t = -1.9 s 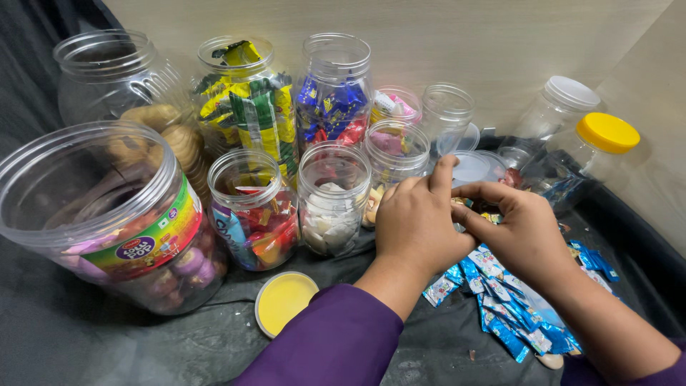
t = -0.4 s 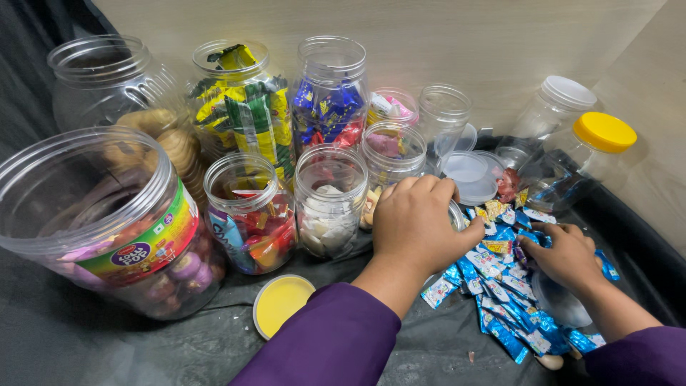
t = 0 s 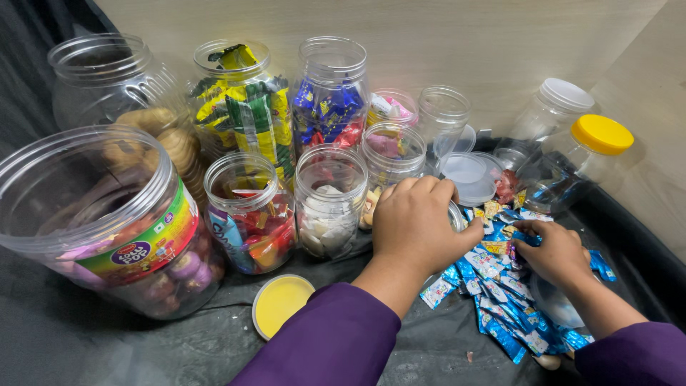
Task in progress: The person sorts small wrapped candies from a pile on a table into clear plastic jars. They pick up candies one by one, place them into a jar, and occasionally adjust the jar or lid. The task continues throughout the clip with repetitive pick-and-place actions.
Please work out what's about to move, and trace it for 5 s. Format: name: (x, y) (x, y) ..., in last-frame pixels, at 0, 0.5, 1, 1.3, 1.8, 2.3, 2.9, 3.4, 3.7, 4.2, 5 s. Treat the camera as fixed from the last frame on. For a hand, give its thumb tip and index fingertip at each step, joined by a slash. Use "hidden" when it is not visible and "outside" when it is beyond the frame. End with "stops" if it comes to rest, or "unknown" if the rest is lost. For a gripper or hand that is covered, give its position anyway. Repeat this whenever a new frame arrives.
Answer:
blue wrapped candy: hidden hidden hidden (497, 227) (493, 184) (453, 196) hidden hidden hidden hidden hidden
blue wrapped candy: hidden hidden hidden hidden hidden hidden hidden (505, 227) (491, 185) (457, 195) hidden
left hand: (479, 222)/(450, 204) (481, 223)/(452, 205) (480, 223)/(452, 206) (481, 221)/(453, 204) (479, 221)/(451, 175) (469, 223)/(452, 183) (478, 220)/(446, 204) (479, 221)/(446, 205) (478, 222)/(445, 203) (476, 224)/(442, 163) (477, 219)/(448, 197)
right hand: (513, 243)/(521, 226) (516, 215)/(516, 200) (528, 208)/(526, 196) (498, 232)/(504, 218) (492, 196)/(489, 183) (459, 218)/(451, 208) (474, 237)/(465, 205) (487, 223)/(485, 210) (503, 189)/(500, 180) (472, 202)/(461, 180) (447, 281)/(450, 244)

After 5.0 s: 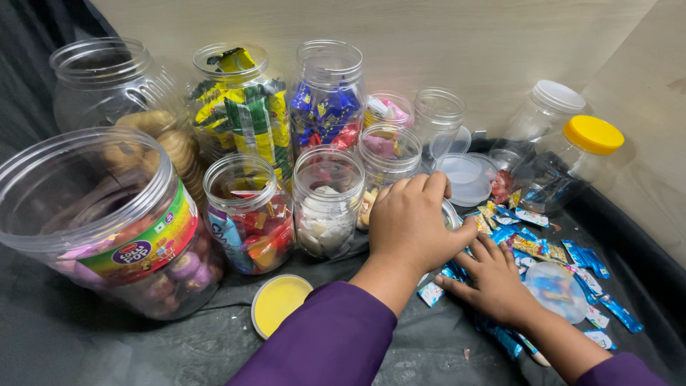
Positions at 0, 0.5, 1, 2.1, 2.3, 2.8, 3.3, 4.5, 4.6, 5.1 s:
blue wrapped candy: hidden hidden hidden (471, 213) (479, 187) hidden hidden hidden hidden hidden
left hand: (471, 219)/(443, 198) (472, 219)/(444, 197) (472, 219)/(443, 200) (473, 215)/(445, 195) (473, 221)/(446, 169) (456, 222)/(449, 187) (474, 226)/(449, 209) stops
right hand: (443, 282)/(446, 245) (477, 236)/(478, 226) (515, 208)/(508, 199) (468, 219)/(465, 203) (488, 188)/(487, 174) (457, 212)/(444, 194) (457, 300)/(453, 263) (518, 253)/(513, 224) (519, 259)/(508, 222) (515, 245)/(514, 209)

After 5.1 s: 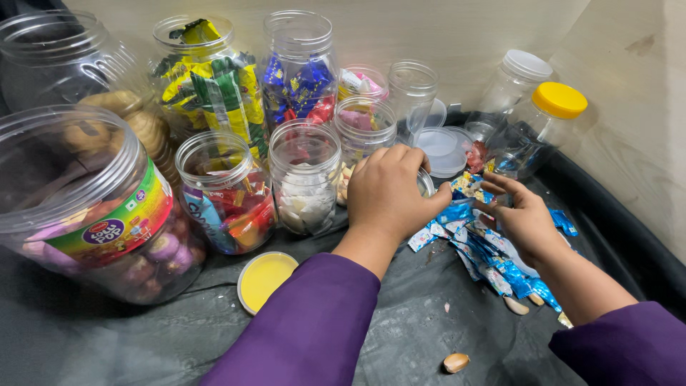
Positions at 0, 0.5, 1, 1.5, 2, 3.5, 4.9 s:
left hand: (446, 186)/(423, 172) (443, 187)/(412, 143) (422, 177)/(412, 141) (445, 183)/(420, 161) (446, 183)/(421, 158) (437, 178)/(419, 154) (426, 174)/(417, 162)
right hand: (489, 208)/(488, 173) (442, 155)/(428, 141) (417, 174)/(409, 147) (476, 177)/(469, 169) (493, 204)/(486, 180) (440, 178)/(426, 167) (493, 205)/(499, 192)

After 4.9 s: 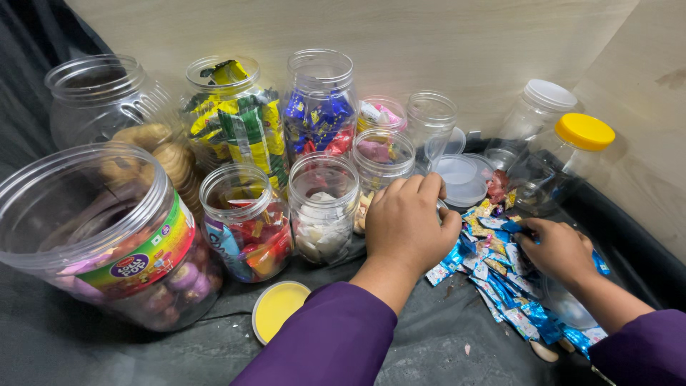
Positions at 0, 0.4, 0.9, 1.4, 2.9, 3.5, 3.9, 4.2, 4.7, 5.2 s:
blue wrapped candy: (517, 228) (518, 193) (474, 188) (439, 188) hidden hidden hidden hidden hidden hidden
gold and maroon wrapped candy: hidden hidden hidden hidden hidden (528, 228) (513, 211) (496, 186) (511, 226) hidden
left hand: (446, 209)/(437, 197) (447, 209)/(436, 196) (450, 209)/(437, 189) (449, 209)/(434, 175) (449, 211)/(435, 200) stops
right hand: (516, 237)/(521, 224) (522, 194)/(514, 187) (471, 193)/(468, 179) (444, 196)/(433, 188) (518, 253)/(515, 240) (527, 226)/(522, 215) (520, 198)/(498, 190) (501, 186)/(480, 174) (507, 231)/(505, 212) (473, 255)/(481, 220)

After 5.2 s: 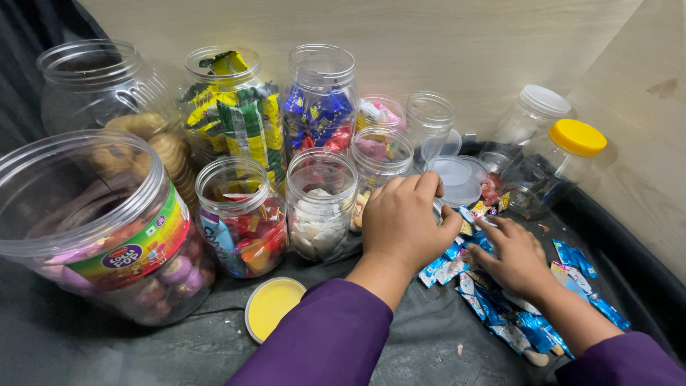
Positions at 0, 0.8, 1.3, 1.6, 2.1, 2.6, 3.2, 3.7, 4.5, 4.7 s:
blue wrapped candy: hidden hidden hidden hidden hidden (496, 233) (438, 191) (441, 197) hidden hidden
left hand: (447, 208)/(433, 197) (447, 207)/(434, 196) (447, 208)/(433, 196) (447, 206)/(433, 195) (447, 205)/(433, 194) (446, 205)/(432, 194) (444, 211)/(435, 158) (442, 220)/(439, 175) (453, 206)/(434, 195) (454, 206)/(434, 194)
right hand: (467, 253)/(476, 219) (478, 241)/(476, 230) (486, 226)/(478, 215) (503, 205)/(497, 189) (491, 240)/(488, 233) (483, 236)/(489, 227) (439, 200)/(431, 199) (434, 208)/(437, 189) (462, 243)/(475, 210) (460, 261)/(464, 230)

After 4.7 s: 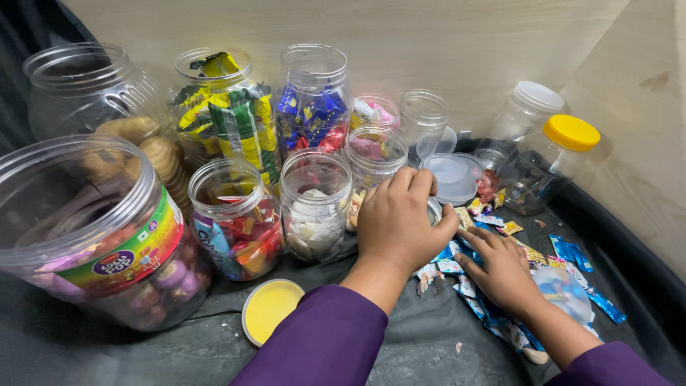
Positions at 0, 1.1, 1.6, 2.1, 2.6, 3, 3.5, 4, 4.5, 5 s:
blue and white wrapped candy: hidden (497, 217) (489, 187) (437, 203) hidden hidden hidden hidden hidden hidden
blue and white wrapped candy: hidden hidden hidden hidden hidden (545, 244) (527, 236) (498, 204) (429, 183) hidden
left hand: (449, 206)/(429, 195) (448, 206)/(428, 194) (453, 208)/(428, 179) (451, 215)/(431, 181) (455, 208)/(432, 192) (454, 207)/(432, 191) (453, 208)/(432, 191) (456, 208)/(433, 192) (440, 205)/(424, 158) (434, 209)/(425, 155)
right hand: (457, 260)/(461, 229) (498, 219)/(494, 218) (495, 174)/(492, 186) (444, 213)/(430, 192) (505, 218)/(523, 195) (534, 250)/(539, 236) (518, 245)/(520, 225) (508, 199)/(505, 187) (427, 229)/(423, 186) (416, 245)/(423, 193)

